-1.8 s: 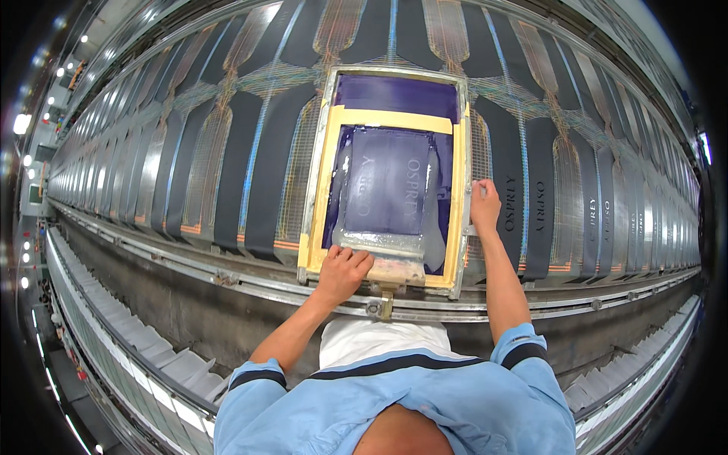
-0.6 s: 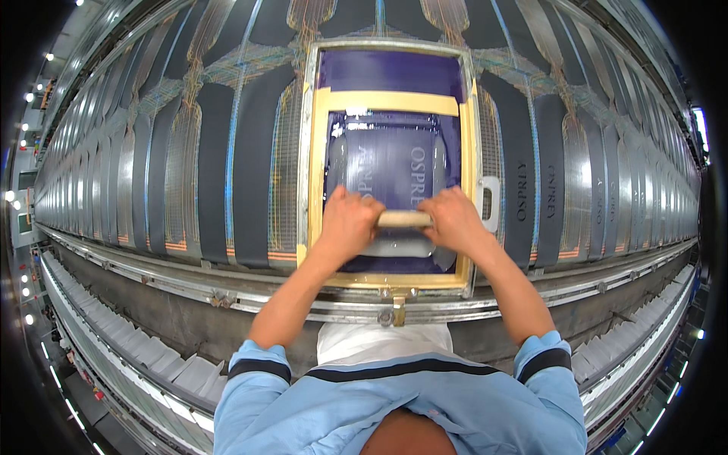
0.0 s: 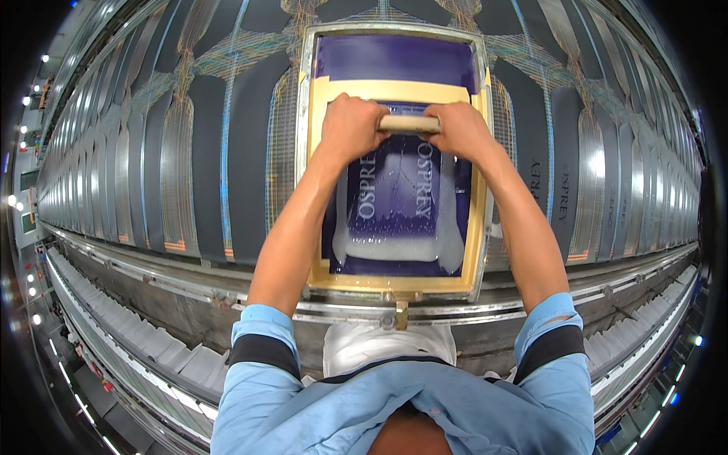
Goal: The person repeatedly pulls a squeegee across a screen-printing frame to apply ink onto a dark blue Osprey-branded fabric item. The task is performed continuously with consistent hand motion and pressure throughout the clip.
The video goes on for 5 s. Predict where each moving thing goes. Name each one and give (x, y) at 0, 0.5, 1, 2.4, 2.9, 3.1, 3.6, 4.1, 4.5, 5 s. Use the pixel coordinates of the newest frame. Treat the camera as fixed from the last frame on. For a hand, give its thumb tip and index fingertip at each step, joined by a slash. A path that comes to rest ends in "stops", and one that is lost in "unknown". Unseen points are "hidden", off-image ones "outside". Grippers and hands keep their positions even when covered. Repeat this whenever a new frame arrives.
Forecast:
purple screen-printing frame: (395, 159) (391, 163) (293, 158) (246, 161) (246, 161) (246, 161) (246, 161) (247, 164) (186, 168) (156, 179)
wooden-handled squeegee: (404, 124) (402, 247) (300, 239) (234, 137) (234, 170) (232, 112) (239, 200) (241, 244) (182, 235) (158, 256)
left hand: (385, 139)/(381, 127) (374, 252)/(378, 241) (278, 247)/(281, 233) (221, 151)/(221, 140) (220, 179)/(219, 168) (220, 127)/(218, 116) (223, 207)/(223, 196) (225, 247)/(226, 237) (173, 241)/(172, 231) (150, 260)/(149, 250)
right hand: (426, 140)/(429, 128) (490, 169)/(500, 160) (410, 154)/(416, 156) (253, 147)/(255, 135) (253, 178)/(255, 165) (251, 123)/(257, 109) (262, 206)/(258, 191) (330, 153)/(342, 155) (239, 158)/(249, 160) (192, 164)/(201, 166)

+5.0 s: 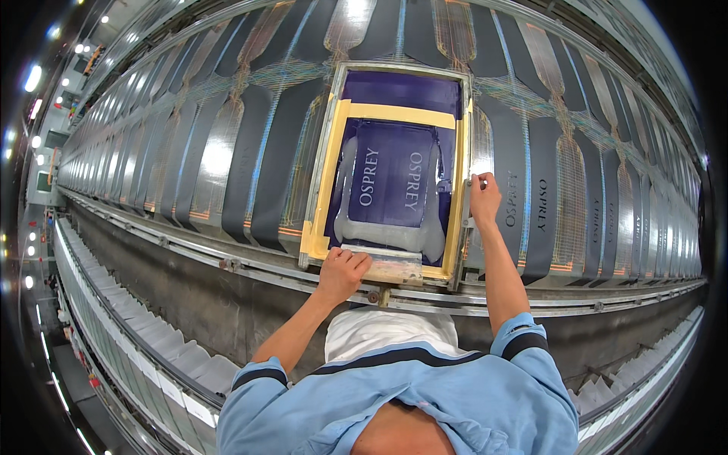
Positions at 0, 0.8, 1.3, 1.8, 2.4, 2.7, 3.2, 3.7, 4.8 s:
purple screen-printing frame: (392, 173) (392, 164) (392, 164) (392, 164) (392, 170) (376, 161) (270, 158) stops
wooden-handled squeegee: (381, 268) (400, 135) (395, 184) (401, 131) (391, 236) (372, 231) (254, 234) (266, 160) (286, 210)
left hand: (354, 272)/(368, 258) (385, 145)/(385, 134) (376, 190)/(379, 179) (386, 143)/(382, 133) (363, 239)/(373, 228) (342, 238)/(351, 225) (236, 238)/(241, 226) (250, 165)/(254, 159) (279, 201)/(289, 208)
right hand: (474, 174)/(477, 179) (417, 147)/(423, 136) (418, 195)/(422, 182) (417, 146)/(424, 136) (478, 179)/(485, 179) (467, 167)/(468, 175) (339, 160)/(345, 165) (351, 194)/(362, 181) (364, 267)/(371, 262)

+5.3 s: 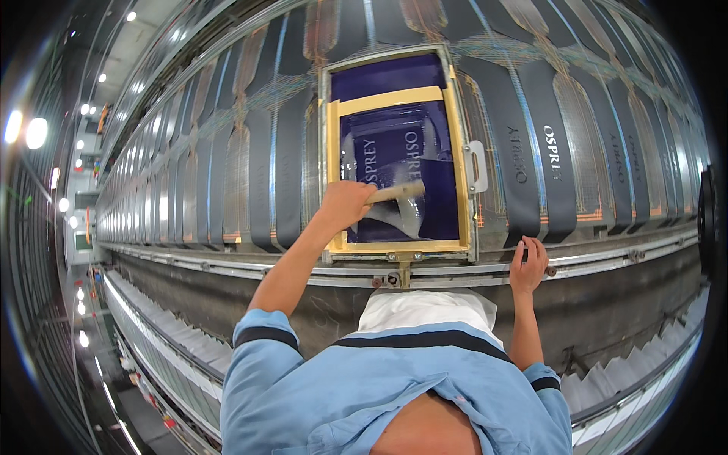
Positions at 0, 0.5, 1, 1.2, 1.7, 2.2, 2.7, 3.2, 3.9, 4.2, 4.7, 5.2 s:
purple screen-printing frame: (394, 156) (394, 156) (394, 156) (394, 156) (394, 156) (394, 156) (394, 156) (394, 156) (398, 152) (324, 161) (288, 173) (289, 172)
wooden-handled squeegee: (384, 195) (347, 188) (334, 146) (363, 144) (390, 113) (395, 176) (395, 145) (394, 145) (398, 215) (318, 220) (281, 254) (267, 164)
left hand: (366, 206)/(370, 196) (356, 206)/(345, 205) (341, 159)/(332, 158) (364, 160)/(355, 157) (378, 124)/(376, 117) (376, 183)/(376, 175) (379, 155)/(373, 148) (377, 153)/(377, 148) (370, 227)/(374, 214) (298, 228)/(299, 218) (264, 256)/(266, 249) (259, 173)/(257, 166)
right hand: (521, 244)/(525, 237) (520, 243)/(523, 236) (519, 244)/(523, 237) (523, 241)/(525, 235) (413, 118)/(415, 101) (424, 177)/(420, 166) (422, 150)/(423, 141) (421, 150)/(420, 140) (481, 131)/(485, 140) (394, 143)/(401, 150) (342, 155)/(352, 161) (283, 158)/(290, 142)

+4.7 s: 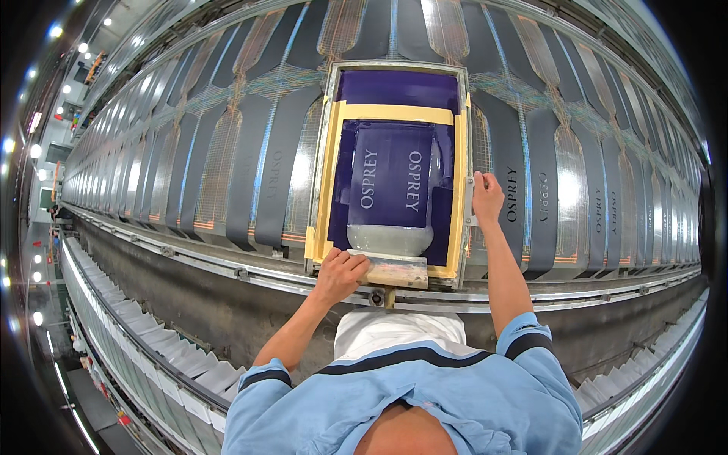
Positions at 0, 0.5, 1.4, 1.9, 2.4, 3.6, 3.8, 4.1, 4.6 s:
purple screen-printing frame: (394, 171) (394, 170) (394, 170) (394, 170) (394, 170) (276, 168) stops
wooden-handled squeegee: (387, 272) (395, 155) (394, 203) (397, 126) (389, 236) (256, 250) (258, 218) (258, 153) (265, 177)
left hand: (355, 272)/(365, 263) (367, 162)/(370, 152) (369, 207)/(373, 195) (380, 135)/(374, 126) (362, 240)/(370, 228) (238, 248)/(241, 242) (239, 218)/(244, 211) (248, 160)/(247, 152) (251, 181)/(249, 177)
right hand: (478, 172)/(478, 180) (434, 156)/(438, 139) (421, 210)/(421, 197) (417, 137)/(424, 130) (422, 224)/(430, 206) (341, 160)/(348, 164) (339, 166)/(347, 170) (278, 146)/(290, 135) (284, 186)/(284, 173)

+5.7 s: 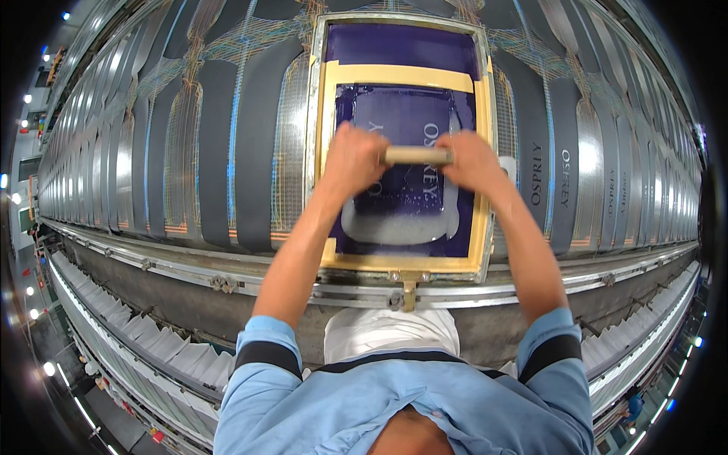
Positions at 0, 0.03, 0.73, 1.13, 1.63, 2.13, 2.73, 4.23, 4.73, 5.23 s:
purple screen-printing frame: (403, 144) (403, 144) (401, 141) (249, 147) (249, 149) (241, 145) (241, 145) (243, 150) (152, 164) (162, 162)
wooden-handled squeegee: (409, 155) (409, 175) (403, 233) (246, 228) (237, 229) (232, 109) (237, 222) (236, 228) (153, 226) (151, 209)
left hand: (383, 164)/(382, 154) (381, 181)/(382, 172) (364, 241)/(371, 227) (224, 236)/(226, 222) (218, 231)/(220, 224) (220, 122)/(218, 111) (222, 226)/(221, 216) (220, 233)/(218, 221) (144, 233)/(142, 222) (143, 214)/(143, 206)
right hand: (440, 169)/(440, 155) (440, 186)/(440, 172) (508, 142)/(509, 150) (340, 133)/(350, 136) (335, 138)/(345, 140) (246, 119)/(254, 100) (260, 229)/(256, 214) (332, 126)/(343, 134) (187, 151)/(197, 151) (199, 150)/(210, 151)

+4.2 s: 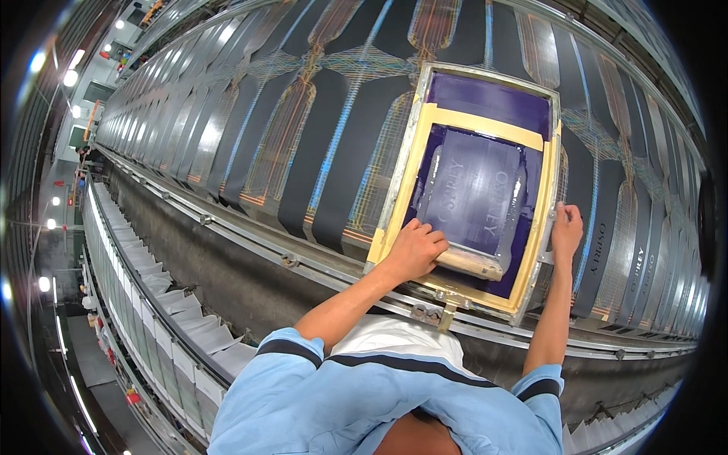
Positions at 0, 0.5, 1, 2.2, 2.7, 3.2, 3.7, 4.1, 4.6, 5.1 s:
purple screen-printing frame: (473, 188) (342, 148) (345, 151) (345, 150) (345, 150) (345, 150) (325, 141) (258, 133) (262, 138) (262, 138)
wooden-handled squeegee: (460, 260) (319, 217) (321, 197) (339, 152) (352, 115) (322, 211) (292, 199) (227, 189) (240, 155) (256, 105)
left hand: (430, 259)/(440, 247) (295, 220)/(303, 206) (300, 197)/(308, 188) (322, 155)/(326, 146) (337, 120)/(340, 110) (299, 212)/(308, 200) (274, 202)/(280, 192) (215, 193)/(218, 183) (227, 160)/(233, 148) (248, 110)/(250, 104)
right hand: (560, 203)/(559, 211) (422, 160)/(428, 165) (421, 164)/(430, 170) (360, 165)/(363, 151) (369, 128)/(376, 119) (374, 170)/(396, 160) (391, 150)/(396, 158) (298, 132)/(305, 137) (286, 133)/(297, 133) (264, 110)/(272, 104)

